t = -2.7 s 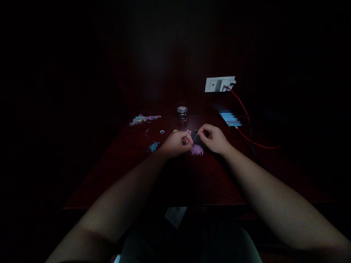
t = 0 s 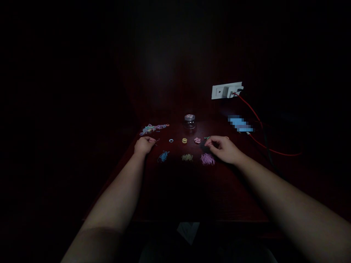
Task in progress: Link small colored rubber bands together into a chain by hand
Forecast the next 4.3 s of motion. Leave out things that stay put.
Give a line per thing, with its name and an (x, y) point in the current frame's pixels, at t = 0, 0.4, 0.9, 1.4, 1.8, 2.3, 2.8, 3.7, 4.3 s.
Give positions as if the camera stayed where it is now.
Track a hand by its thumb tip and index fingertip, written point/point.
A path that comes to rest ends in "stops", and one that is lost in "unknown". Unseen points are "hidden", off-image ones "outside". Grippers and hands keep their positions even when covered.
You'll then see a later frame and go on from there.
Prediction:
small purple rubber band: (157, 140) (158, 141) (161, 134) (202, 137) (203, 140) (204, 142) (201, 144) (208, 144) (208, 143)
left hand: (155, 142)/(154, 142) (155, 142)/(155, 142) (157, 135)/(157, 137) (195, 140)/(194, 142) (199, 143)/(198, 144) (199, 145)/(200, 142) (201, 146)/(201, 146) stops

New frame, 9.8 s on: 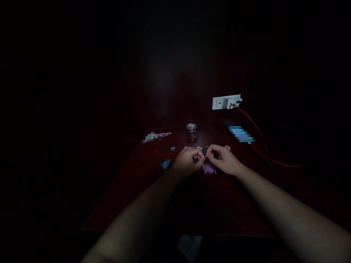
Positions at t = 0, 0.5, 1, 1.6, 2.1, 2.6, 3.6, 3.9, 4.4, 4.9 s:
short rubber band chain: (206, 156) (205, 154) (204, 153) (205, 155) (206, 154) (209, 149) hidden hidden hidden hidden
small purple rubber band: (205, 157) (202, 154) (202, 154) (203, 156) (204, 162) (204, 158) (206, 167) hidden hidden hidden
left hand: (203, 159)/(203, 161) (199, 155)/(200, 157) (199, 155)/(200, 156) (201, 158)/(202, 158) (201, 164)/(202, 164) (201, 162)/(200, 161) (204, 168)/(204, 168) (202, 163)/(203, 160) (149, 152)/(151, 150) unknown
right hand: (207, 156)/(209, 158) (208, 156)/(208, 156) (209, 156)/(207, 155) (207, 155)/(207, 156) (209, 152)/(209, 153) (212, 148)/(211, 150) (240, 129)/(234, 136) (236, 131)/(231, 138) (221, 141)/(218, 145) (221, 141)/(218, 145)

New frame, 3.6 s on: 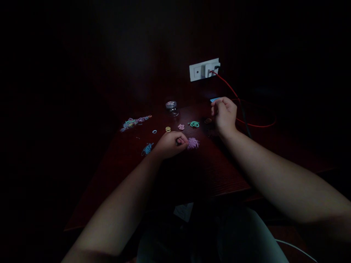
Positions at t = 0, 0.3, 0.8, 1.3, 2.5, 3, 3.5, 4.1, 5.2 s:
small pinkish rubber band: (138, 138) (138, 138) (138, 138) hidden (185, 125) (186, 126) (187, 126) (186, 127) (186, 130)
left hand: (187, 144)/(187, 144) (184, 139)/(185, 136) (129, 140)/(131, 137) unknown
right hand: (218, 97)/(213, 105) (214, 99)/(210, 108) (200, 112)/(198, 118) (199, 113)/(198, 118) (187, 126)/(187, 126) (188, 127)/(189, 128) (189, 126)/(190, 128) (188, 129)/(189, 130) (188, 134)/(189, 133)

